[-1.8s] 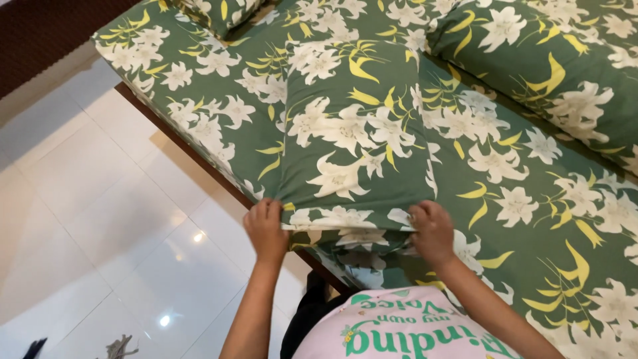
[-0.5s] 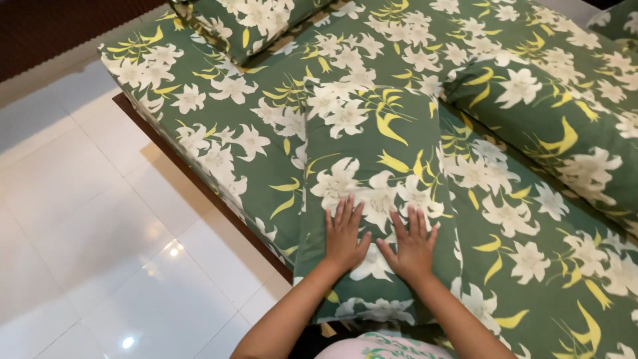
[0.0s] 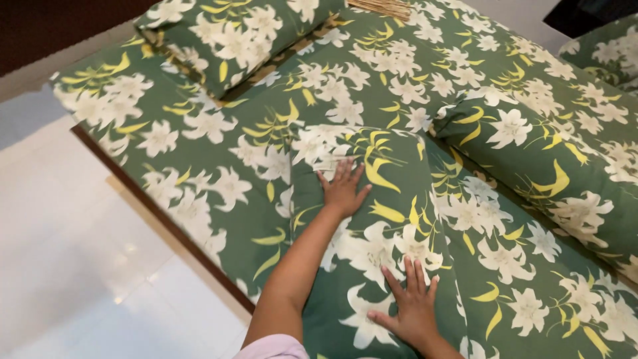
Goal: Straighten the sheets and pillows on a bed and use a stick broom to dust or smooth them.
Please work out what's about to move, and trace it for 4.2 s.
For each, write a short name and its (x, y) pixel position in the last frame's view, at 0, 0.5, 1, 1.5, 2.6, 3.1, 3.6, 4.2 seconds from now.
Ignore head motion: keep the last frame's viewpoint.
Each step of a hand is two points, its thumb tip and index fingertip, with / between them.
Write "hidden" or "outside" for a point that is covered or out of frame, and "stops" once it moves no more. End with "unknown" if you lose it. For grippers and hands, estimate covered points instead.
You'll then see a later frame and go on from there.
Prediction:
green floral pillow: (371, 249) (368, 240) (365, 222) (352, 227) outside outside outside outside
left hand: (370, 188)/(362, 164) (348, 141)/(335, 127) (370, 193)/(359, 167) (302, 215)/(281, 207) outside/(565, 329) outside/(535, 342) outside/(553, 335) outside
right hand: (368, 315)/(384, 269) (389, 273)/(399, 237) (387, 223)/(404, 200) (425, 253)/(429, 269) outside outside outside (593, 350)/outside

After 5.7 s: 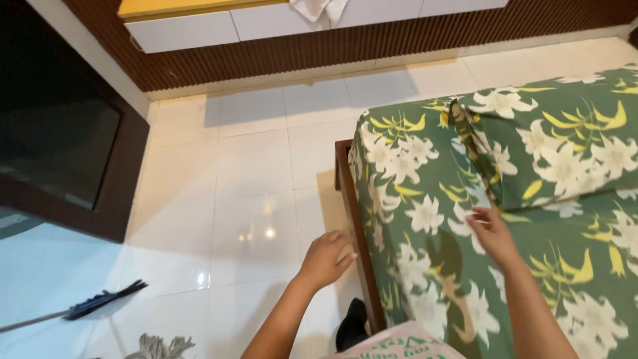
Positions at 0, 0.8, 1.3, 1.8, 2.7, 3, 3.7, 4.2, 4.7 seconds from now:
green floral pillow: (563, 140) (517, 146) hidden hidden (554, 261) (534, 245) (512, 167) (508, 176) (495, 231)
left hand: (352, 257)/(349, 242) (364, 136)/(364, 130) (354, 82)/(355, 78) (378, 109)/(379, 108) (468, 175)/(485, 178) (475, 185)/(491, 189) (510, 182)/(530, 187) (553, 195)/(587, 192) (579, 217)/(605, 204)
right hand: (469, 219)/(472, 209) (475, 149)/(506, 127) unknown

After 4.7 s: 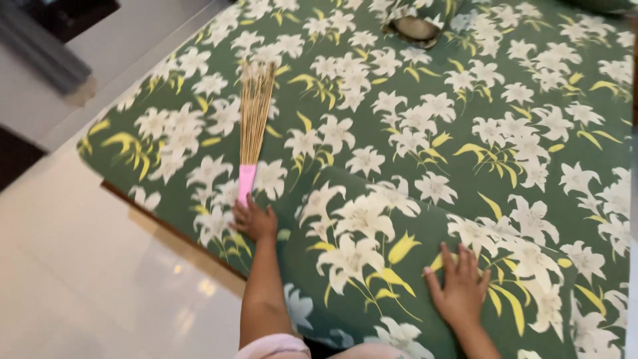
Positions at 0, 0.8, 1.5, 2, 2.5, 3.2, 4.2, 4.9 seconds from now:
green floral pillow: (419, 274) (475, 286) (429, 216) (432, 215) (449, 242) (404, 220) (290, 174) (274, 181)
stick broom with pink handle: (253, 135) (492, 194) (527, 247) (513, 241) outside (573, 194) outside outside
left hand: (270, 207)/(246, 194) (445, 268)/(442, 245) (397, 202)/(388, 176) (396, 198)/(388, 171) (375, 180)/(354, 161) (308, 150)/(292, 141) (363, 208)/(354, 181) (383, 227)/(377, 203)
right hand: (432, 269)/(452, 246) (459, 241)/(454, 227) outside/(549, 335) (515, 331)/(539, 313) (604, 350)/outside (545, 276)/(550, 263) outside (554, 275)/(580, 278)

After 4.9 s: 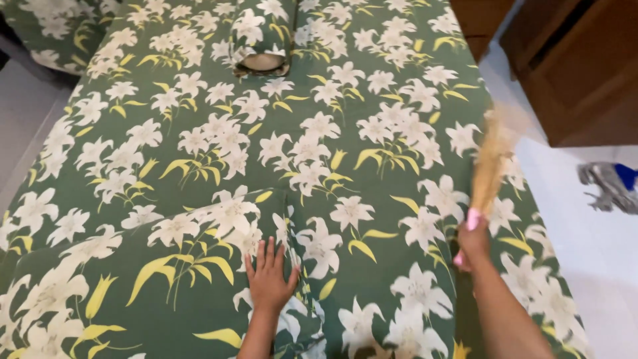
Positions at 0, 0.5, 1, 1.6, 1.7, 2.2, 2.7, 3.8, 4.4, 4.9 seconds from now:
green floral pillow: (155, 289) (164, 255) (150, 267) (153, 241) (157, 234) (130, 247) (126, 246) (213, 252) (243, 267) (207, 279)
stick broom with pink handle: (484, 184) (303, 127) (424, 150) (449, 197) (381, 197) (453, 253) (396, 260) (131, 185) (47, 261) (222, 156)
left hand: (296, 267)/(281, 247) (295, 259)/(283, 243) (282, 247)/(271, 233) (271, 242)/(267, 233) (278, 237)/(275, 228) (263, 249)/(263, 240) (204, 261)/(202, 253) (146, 272)/(136, 257) (168, 264)/(153, 242) (123, 282)/(107, 265)
right hand: (453, 225)/(471, 216) (359, 189)/(358, 178) (421, 240)/(434, 224) (441, 257)/(454, 251) (402, 279)/(409, 266) (438, 310)/(459, 309) (403, 325)/(415, 317) (284, 268)/(301, 245) (261, 320)/(268, 289) (314, 224)/(333, 225)

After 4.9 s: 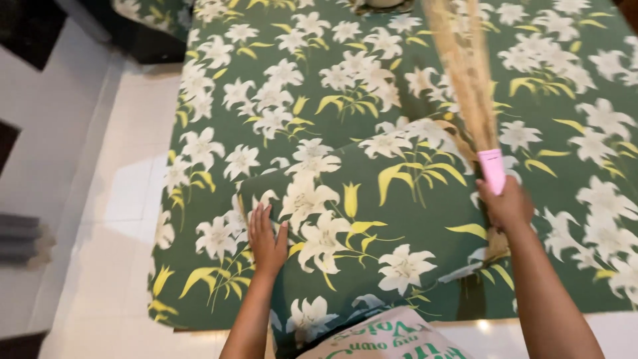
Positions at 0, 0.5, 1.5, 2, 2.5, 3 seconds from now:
green floral pillow: (364, 229) (405, 228) (300, 205) (296, 186) (323, 169) (392, 197)
stick broom with pink handle: (474, 95) (521, 125) (425, 148) (415, 153) stops
left hand: (287, 223)/(270, 206) (297, 228)/(296, 232) (295, 174)/(277, 155) (293, 183)/(276, 160) (300, 179)/(288, 153) (341, 172)/(326, 146)
right hand: (477, 185)/(493, 187) (521, 212)/(530, 214) (448, 221)/(463, 213) (362, 215)/(381, 193) (356, 217)/(375, 190) (418, 201)/(452, 189)

